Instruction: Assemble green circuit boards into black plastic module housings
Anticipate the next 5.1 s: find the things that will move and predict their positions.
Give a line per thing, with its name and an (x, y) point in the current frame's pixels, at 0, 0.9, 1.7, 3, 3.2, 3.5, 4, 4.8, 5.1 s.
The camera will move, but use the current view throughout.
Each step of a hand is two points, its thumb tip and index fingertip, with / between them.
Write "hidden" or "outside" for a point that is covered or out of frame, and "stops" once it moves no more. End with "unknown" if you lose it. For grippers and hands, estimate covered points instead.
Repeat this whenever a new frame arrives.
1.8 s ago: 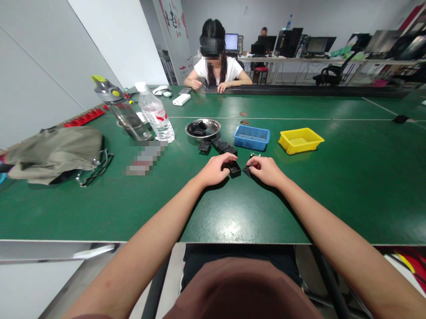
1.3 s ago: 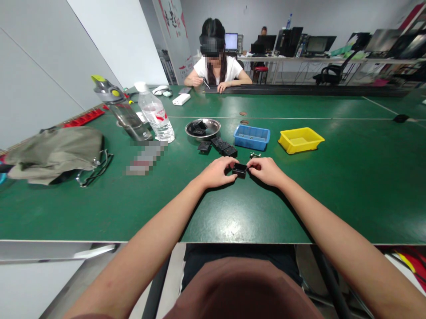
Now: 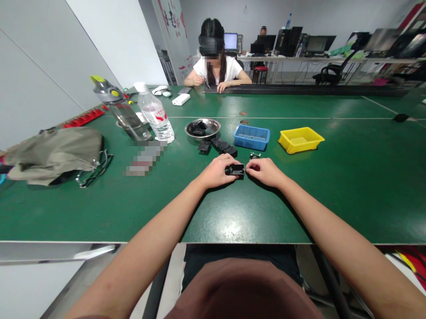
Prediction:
right hand: (247, 171)/(246, 173) (254, 168)/(243, 170) (247, 167)/(245, 168) (245, 171)/(248, 169) (249, 170)/(248, 169) (251, 169)/(247, 167) (254, 161)/(252, 162) stops

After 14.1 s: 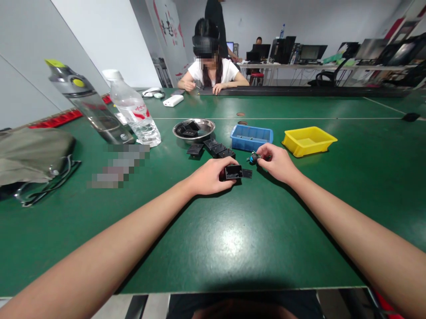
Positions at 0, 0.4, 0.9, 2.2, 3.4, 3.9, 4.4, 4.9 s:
flat black plastic cover: (247, 174) (247, 174) (248, 173) (250, 171) (251, 163) (255, 164) stops
left hand: (234, 181)/(239, 171) (233, 181)/(237, 172) (233, 175)/(234, 164) stops
right hand: (258, 160)/(257, 157) (255, 164)/(254, 162) (248, 178)/(251, 175) (251, 175)/(243, 170) (251, 165)/(247, 160) (253, 167)/(255, 165) (253, 167)/(263, 170) (248, 167)/(262, 172)

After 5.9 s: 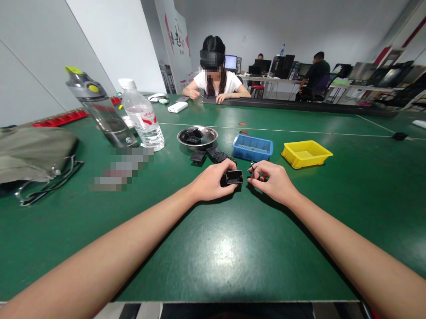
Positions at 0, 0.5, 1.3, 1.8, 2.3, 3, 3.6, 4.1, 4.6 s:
right hand: (250, 180)/(257, 182) (251, 182)/(256, 184) (250, 179)/(249, 180) (249, 180)/(248, 183) (250, 179)/(248, 182) (250, 181)/(249, 183) (250, 183)/(249, 185) (252, 179)/(253, 183) (253, 177)/(252, 179)

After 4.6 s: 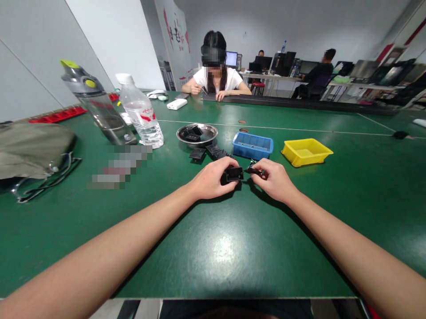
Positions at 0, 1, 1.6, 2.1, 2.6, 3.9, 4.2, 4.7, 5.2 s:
right hand: (253, 174)/(251, 176) (255, 178)/(252, 178) (250, 175)/(247, 177) (250, 177)/(256, 185) (251, 177)/(252, 182) (252, 175)/(246, 176) (252, 177)/(248, 180) stops

